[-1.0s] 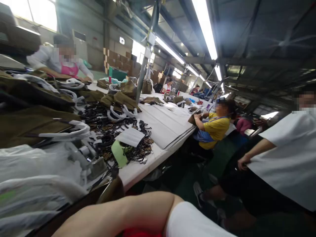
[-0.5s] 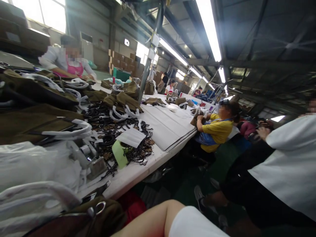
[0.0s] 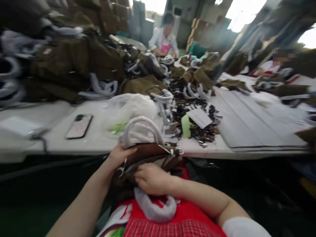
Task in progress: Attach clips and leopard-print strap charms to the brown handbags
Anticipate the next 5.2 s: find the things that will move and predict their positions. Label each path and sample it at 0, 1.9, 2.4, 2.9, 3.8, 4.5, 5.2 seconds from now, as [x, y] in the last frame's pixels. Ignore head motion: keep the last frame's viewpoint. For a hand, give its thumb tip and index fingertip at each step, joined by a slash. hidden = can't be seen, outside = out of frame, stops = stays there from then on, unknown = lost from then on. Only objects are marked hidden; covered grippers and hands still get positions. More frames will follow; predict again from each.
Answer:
brown handbag with white-wrapped handles: [147, 166] [153, 154] [154, 148] [152, 169] [147, 172] [145, 169] [146, 168]
right hand: [135, 182]/[137, 186] [158, 157]/[163, 157] [158, 163]/[161, 163] [161, 160]/[161, 160] [153, 168]/[154, 173] [148, 163]/[146, 166] [149, 163]/[150, 166]

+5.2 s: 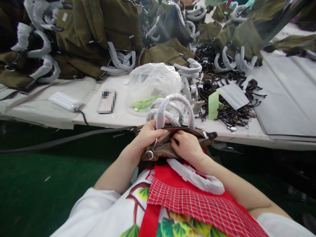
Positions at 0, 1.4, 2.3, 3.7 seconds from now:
left hand: [170, 132]/[169, 124] [160, 129]/[163, 128] [158, 128]/[160, 125] unknown
right hand: [173, 140]/[173, 143] [165, 144]/[167, 145] [136, 106]/[139, 109] [161, 121]/[158, 123]

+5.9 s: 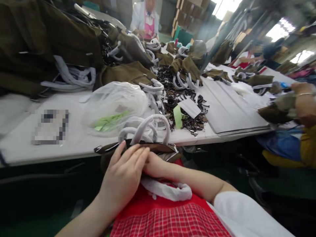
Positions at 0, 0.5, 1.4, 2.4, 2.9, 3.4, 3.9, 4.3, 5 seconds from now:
brown handbag with white-wrapped handles: [141, 157] [145, 160] [149, 156] [149, 157] [149, 157] [147, 157] [148, 158] [144, 161] [143, 161]
small metal clip: hidden hidden hidden hidden [183, 122] [156, 136] [161, 120] [132, 148] [133, 154]
left hand: [139, 163]/[148, 153] [139, 159]/[141, 156] [131, 150]/[133, 149] [131, 151]/[133, 151] [132, 151]/[133, 151] [133, 154]/[136, 153] [135, 154]/[138, 153] [133, 154]/[135, 152] [129, 150]/[131, 155]
right hand: [137, 163]/[135, 168] [142, 158]/[145, 164] [174, 128]/[173, 127] [172, 131]/[171, 131] [184, 118]/[182, 121] [162, 138]/[160, 136] [165, 130]/[162, 127] [138, 148]/[139, 150] [139, 154]/[139, 161]

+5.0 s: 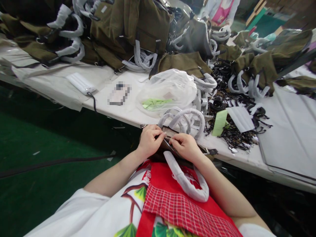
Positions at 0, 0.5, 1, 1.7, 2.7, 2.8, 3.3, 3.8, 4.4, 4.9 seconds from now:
brown handbag with white-wrapped handles: [173, 148] [172, 149] [172, 147] [172, 148] [170, 151] [171, 149] [179, 150] [181, 151] [175, 150] [173, 150]
small metal clip: [167, 138] [165, 137] [167, 137] [164, 138] [165, 137] [170, 135] [170, 141] [173, 141] [174, 142] [170, 139]
coiled dark brown strap: hidden hidden hidden hidden hidden hidden [221, 105] [256, 100] [199, 116] [179, 124]
left hand: [165, 133]/[165, 138] [164, 136]/[164, 138] [163, 134]/[164, 138] [159, 139]/[162, 139] [166, 125]/[165, 127] [174, 122]/[172, 122] [213, 112]/[211, 109] [253, 92]/[242, 97] [186, 120]/[184, 122] [166, 136]/[172, 127]
right hand: [172, 141]/[170, 147] [169, 138]/[169, 145] [170, 139]/[169, 146] [165, 138]/[164, 144] [169, 134]/[165, 137] [172, 133]/[168, 138] [173, 138]/[168, 143] [176, 139]/[171, 144] [180, 143]/[174, 148] [174, 140]/[171, 144]

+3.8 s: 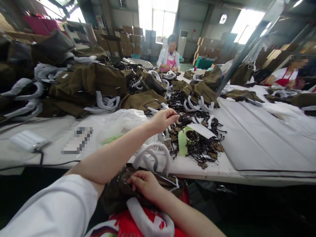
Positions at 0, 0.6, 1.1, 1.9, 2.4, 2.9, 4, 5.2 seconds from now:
brown handbag with white-wrapped handles: [138, 191] [126, 194] [124, 194] [117, 194] [128, 193] [130, 194] [127, 196] [129, 192]
small metal clip: [128, 181] [126, 183] [121, 180] [125, 186] [131, 184] [132, 188] hidden hidden
coiled dark brown strap: [184, 121] [146, 146] [131, 159] [119, 161] [135, 161] [136, 160] stops
left hand: [178, 116]/[176, 121] [133, 154]/[135, 156] [116, 178]/[125, 164] [107, 171]/[117, 165] [128, 183]/[129, 186] [129, 191]/[131, 194] [130, 188]/[131, 190] [131, 182]/[131, 186]
right hand: [129, 178]/[128, 185] [131, 182]/[127, 190] [125, 180]/[122, 187] [126, 188]/[132, 181] [140, 184]/[138, 181] [135, 186]/[135, 173] [134, 189]/[134, 191] [135, 183]/[135, 188]

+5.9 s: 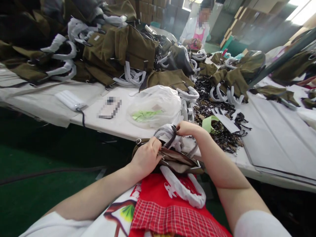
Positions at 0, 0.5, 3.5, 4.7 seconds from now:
brown handbag with white-wrapped handles: [168, 158] [165, 160] [160, 167] [157, 169]
coiled dark brown strap: [172, 135] [194, 135] hidden hidden
left hand: [159, 153]/[160, 149] [157, 151]/[152, 144] [152, 167]/[143, 160] [155, 160]/[145, 160]
right hand: [177, 134]/[177, 136] [188, 153]/[184, 153] [162, 171]/[150, 165] unknown

